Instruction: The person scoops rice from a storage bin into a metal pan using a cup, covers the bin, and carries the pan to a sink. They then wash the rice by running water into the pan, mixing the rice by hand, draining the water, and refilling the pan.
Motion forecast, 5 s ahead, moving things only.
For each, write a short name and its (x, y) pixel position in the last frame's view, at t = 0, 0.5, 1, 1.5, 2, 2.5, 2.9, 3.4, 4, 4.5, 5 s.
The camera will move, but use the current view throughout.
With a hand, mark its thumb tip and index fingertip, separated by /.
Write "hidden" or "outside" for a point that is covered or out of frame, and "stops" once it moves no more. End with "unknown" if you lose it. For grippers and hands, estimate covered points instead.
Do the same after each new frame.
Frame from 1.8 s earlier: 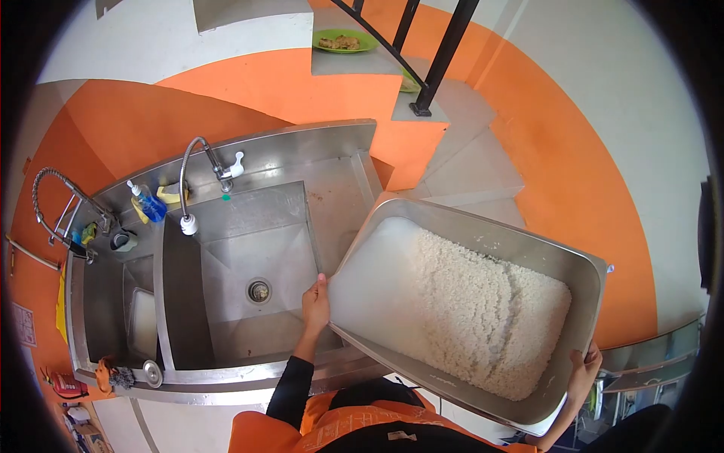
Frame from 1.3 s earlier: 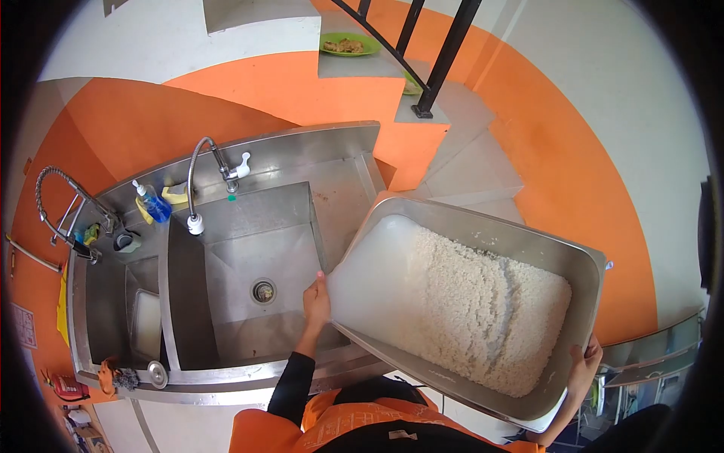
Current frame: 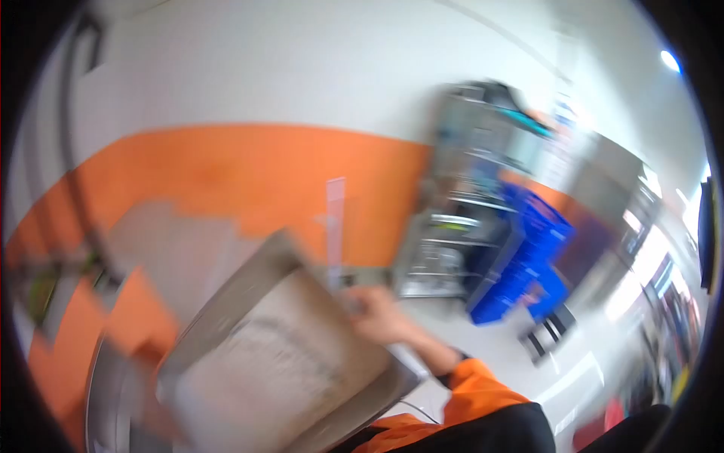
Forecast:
large metal pan of rice: (281, 362) (271, 372) (261, 383) (250, 394) (251, 402) (253, 405) (255, 405) (260, 405) stops

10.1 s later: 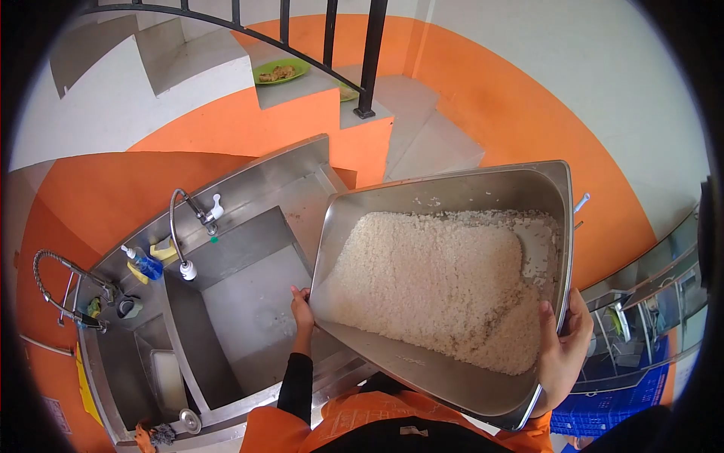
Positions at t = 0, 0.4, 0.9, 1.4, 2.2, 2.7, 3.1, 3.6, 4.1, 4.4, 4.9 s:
large metal pan of rice: (446, 288) (446, 287) (441, 279) (363, 287) (250, 320) (256, 325) stops
left hand: (290, 287)/(316, 294) (290, 286)/(315, 294) (301, 280)/(313, 286) (225, 320)/(247, 328) (165, 370)/(186, 386) (178, 363)/(188, 378) (164, 278)/(167, 270) (229, 384)/(231, 375) (314, 426)/(323, 428) (359, 416)/(364, 417) (383, 451)/(385, 448)
right hand: (551, 302)/(553, 288) (550, 298)/(551, 287) (550, 299)/(551, 292) (480, 254)/(474, 249) (314, 274)/(308, 271) (320, 285)/(329, 284) (264, 243)/(274, 247) (207, 202)/(213, 201) (371, 358)/(372, 361) (440, 402)/(436, 394) (456, 390)/(449, 383)

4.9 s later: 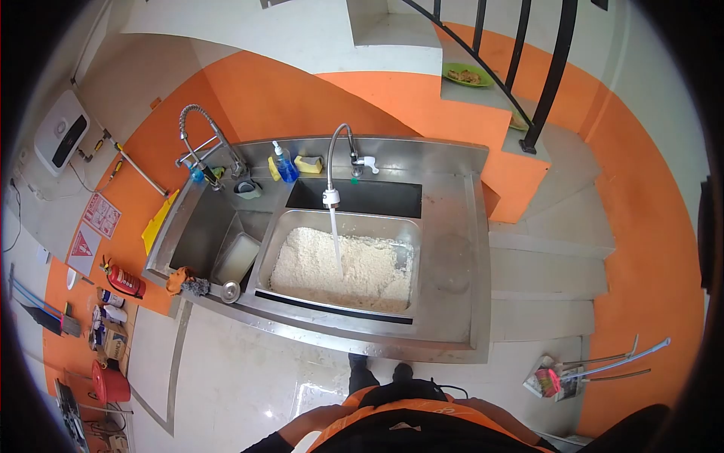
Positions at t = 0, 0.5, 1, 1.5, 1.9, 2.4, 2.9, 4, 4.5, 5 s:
left hand: (349, 419)/(353, 419) (354, 416)/(356, 412) (331, 437)/(337, 435) (345, 411)/(345, 415) (337, 386)/(334, 395) (325, 421)/(337, 429) outside (260, 261)/(263, 261) (301, 269)/(293, 264) (346, 256)/(353, 256)
right hand: (448, 419)/(449, 411) (454, 412)/(449, 405) (457, 431)/(451, 428) (460, 407)/(454, 412) (453, 391)/(454, 397) (459, 412)/(453, 417) (457, 430)/(450, 437) (273, 283)/(284, 283) (341, 255)/(342, 257) (341, 274)/(344, 271)

